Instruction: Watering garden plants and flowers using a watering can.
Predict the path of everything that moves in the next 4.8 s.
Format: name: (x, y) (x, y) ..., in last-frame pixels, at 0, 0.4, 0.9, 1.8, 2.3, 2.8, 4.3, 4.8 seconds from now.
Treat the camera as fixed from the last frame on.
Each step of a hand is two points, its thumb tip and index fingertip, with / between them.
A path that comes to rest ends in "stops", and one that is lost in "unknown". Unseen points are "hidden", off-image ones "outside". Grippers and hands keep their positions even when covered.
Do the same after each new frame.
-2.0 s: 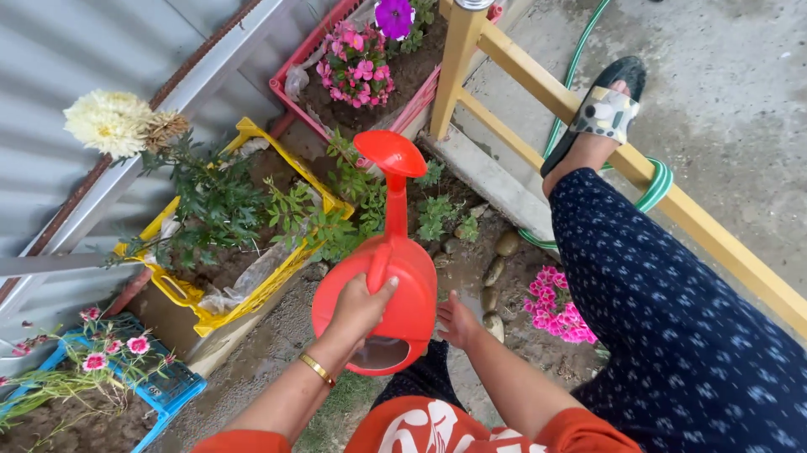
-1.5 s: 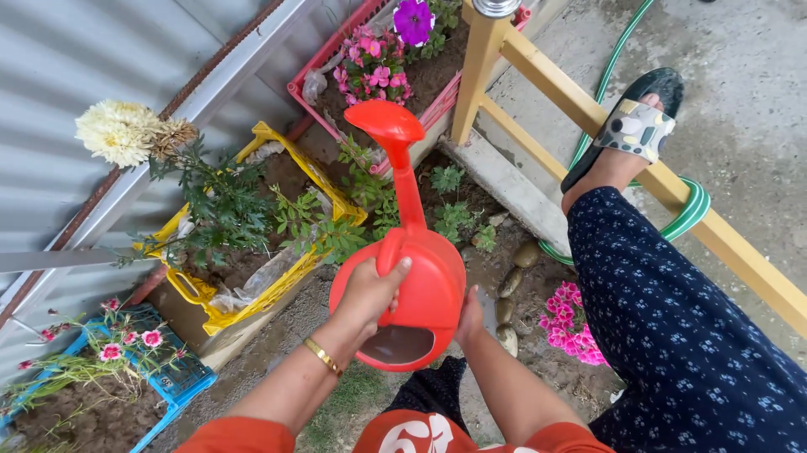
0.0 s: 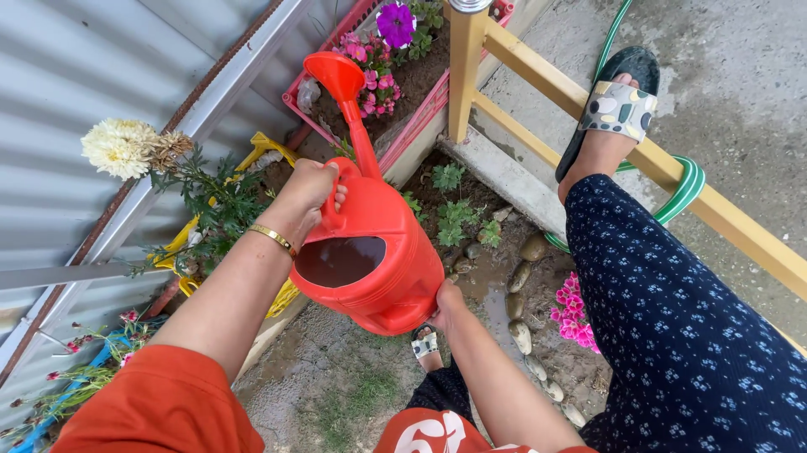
red plastic watering can: (368, 245) (353, 232) (347, 213) (341, 190) (357, 172) (372, 146) (382, 145) (378, 149)
left hand: (336, 164)/(337, 176) (324, 143)/(321, 154) (321, 117)/(321, 129) (322, 78)/(319, 94) (348, 49)/(344, 69) (363, 20)/(364, 39) (383, 26)/(381, 41) (380, 33)/(378, 48)
right hand: (446, 278)/(425, 280) (434, 273)/(412, 275) (428, 260)/(405, 265) (427, 249)/(401, 253) (439, 235)/(410, 239) (452, 211)/(424, 214) stops

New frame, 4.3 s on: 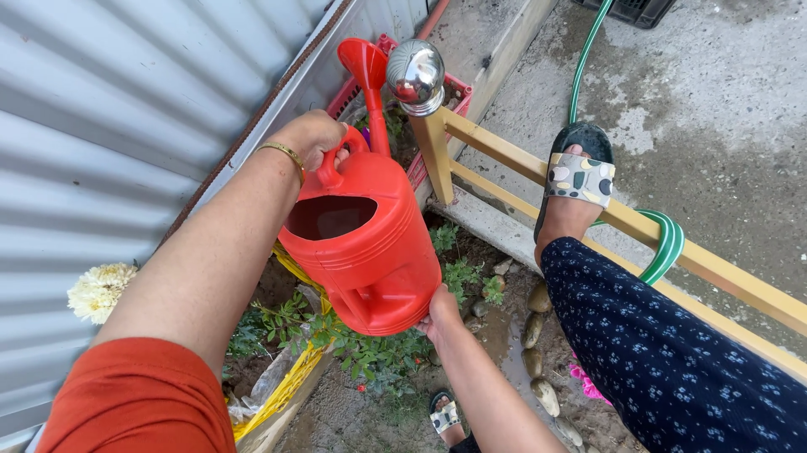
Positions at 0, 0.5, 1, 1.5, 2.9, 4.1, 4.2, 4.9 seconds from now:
red plastic watering can: (361, 230) (358, 235) (358, 240) (355, 261) outside outside outside outside
left hand: (346, 129)/(347, 141) (344, 135)/(345, 146) (341, 141)/(345, 154) (316, 194)/(311, 208) outside outside outside outside
right hand: (441, 283)/(414, 287) (438, 287)/(413, 290) (438, 291)/(415, 293) (455, 289)/(431, 294) (526, 403)/(502, 403) outside outside outside

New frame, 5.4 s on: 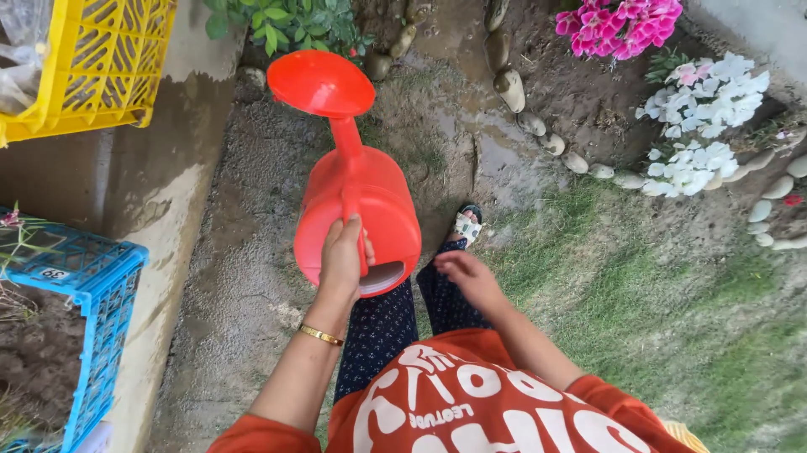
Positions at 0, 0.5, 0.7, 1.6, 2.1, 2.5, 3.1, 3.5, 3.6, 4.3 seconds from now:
red plastic watering can: (357, 216) (442, 220) (475, 232) (469, 153) (477, 95) (493, 67) (475, 13) (451, 58) (450, 71) (447, 118)
left hand: (354, 218)/(362, 231) (435, 213)/(445, 229) (465, 218)/(476, 234) (456, 95)/(454, 101) (472, 0)/(466, 10) outside outside outside outside (407, 58)/(402, 58)
right hand: (449, 263)/(441, 257) (434, 284)/(435, 255) (456, 272)/(462, 242) (468, 218)/(470, 202) (475, 180)/(476, 162) (482, 156)/(486, 134) (476, 116)/(477, 92) (465, 147)/(463, 124) (466, 155)/(465, 133) (463, 189)/(461, 169)

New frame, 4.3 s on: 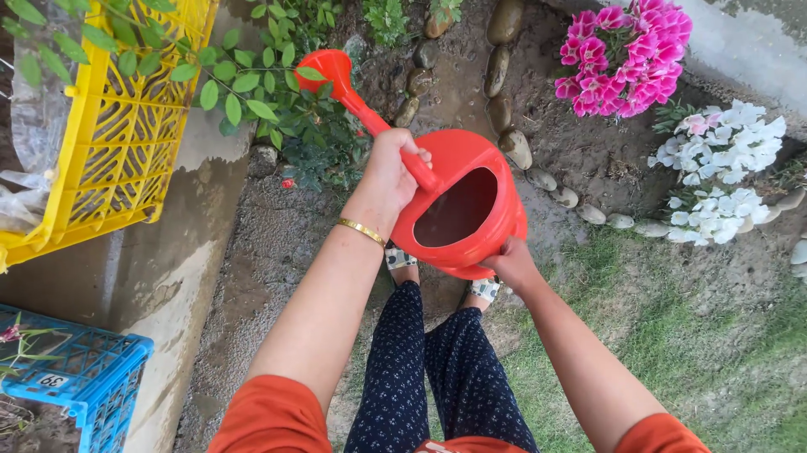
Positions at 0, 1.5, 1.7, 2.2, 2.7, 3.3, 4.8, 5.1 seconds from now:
red plastic watering can: (455, 194) (477, 132) (493, 161) (579, 242) (634, 275) (637, 275) (658, 246) (659, 240)
left hand: (411, 143)/(406, 143) (461, 66)/(453, 72) (491, 112)/(485, 115) (614, 218)/(610, 219) (653, 238)/(648, 237) (636, 222)/(629, 220) (670, 186)/(660, 182) (662, 183)/(653, 177)
right hand: (477, 261)/(474, 240) (474, 208)/(477, 191) (483, 229)/(486, 220) (546, 291)/(548, 284) (598, 319)/(604, 309) (622, 320)/(622, 308) (639, 293)/(640, 281) (640, 287)/(640, 276)

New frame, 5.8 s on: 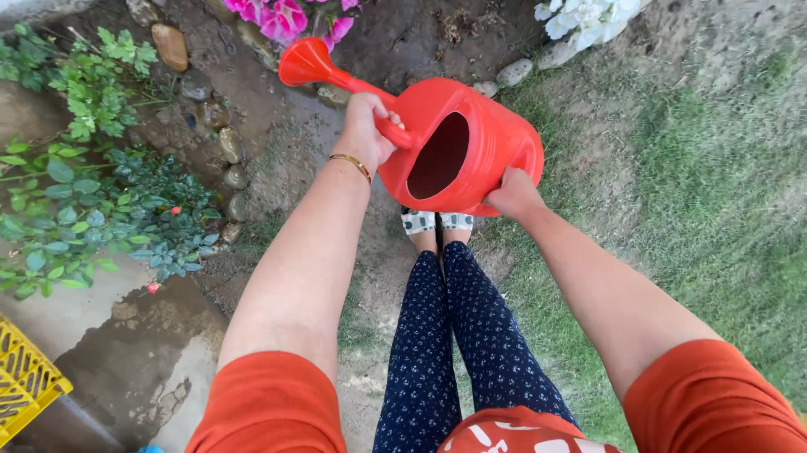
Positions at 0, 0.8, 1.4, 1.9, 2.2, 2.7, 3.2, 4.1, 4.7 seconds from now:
red plastic watering can: (454, 146) (492, 146) (536, 114) (604, 107) (620, 103) (637, 104) (636, 94) (646, 98) (695, 77)
left hand: (382, 111)/(381, 110) (442, 93)/(440, 89) (495, 59)/(489, 62) (560, 49)/(556, 53) (576, 49)/(569, 51) (587, 56)/(581, 57) (605, 44)/(599, 43) (631, 36)/(627, 32) (698, 9)/(694, 4)
right hand: (486, 201)/(494, 187) (511, 204)/(514, 186) (550, 183)/(549, 162) (615, 172)/(612, 151) (632, 166)/(629, 146) (649, 166)/(644, 146) (638, 164)/(637, 143) (635, 174)/(635, 153) (669, 163)/(672, 142)

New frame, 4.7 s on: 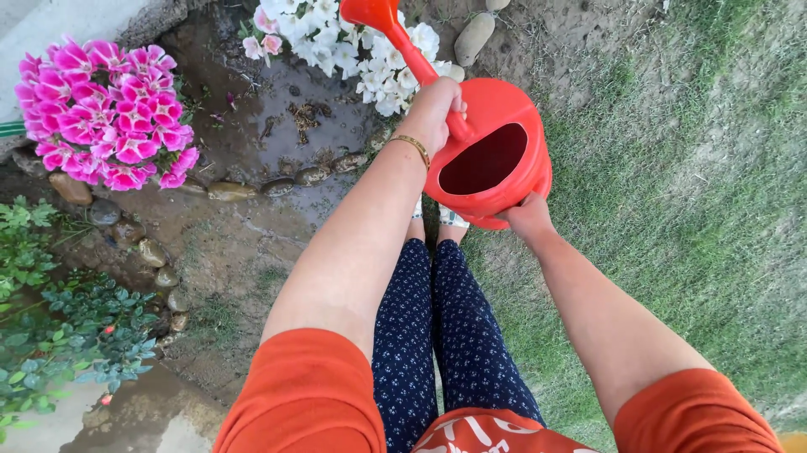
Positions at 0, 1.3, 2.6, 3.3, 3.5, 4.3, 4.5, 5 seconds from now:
red plastic watering can: (485, 146) (459, 108) (451, 102) (514, 142) (527, 156) (573, 144) (580, 135) (599, 90)
left hand: (457, 98)/(453, 94) (413, 40)/(411, 32) (401, 34)/(401, 27) (489, 87)/(489, 82) (501, 103)/(500, 98) (531, 110)/(528, 101) (538, 97)/(534, 88) (550, 43)/(544, 38)
right hand: (496, 215)/(496, 194) (475, 178)/(475, 160) (470, 178)/(470, 158) (519, 211)/(519, 192) (532, 217)/(532, 197) (588, 204)/(584, 187) (599, 194)/(596, 175) (618, 147)/(614, 132)

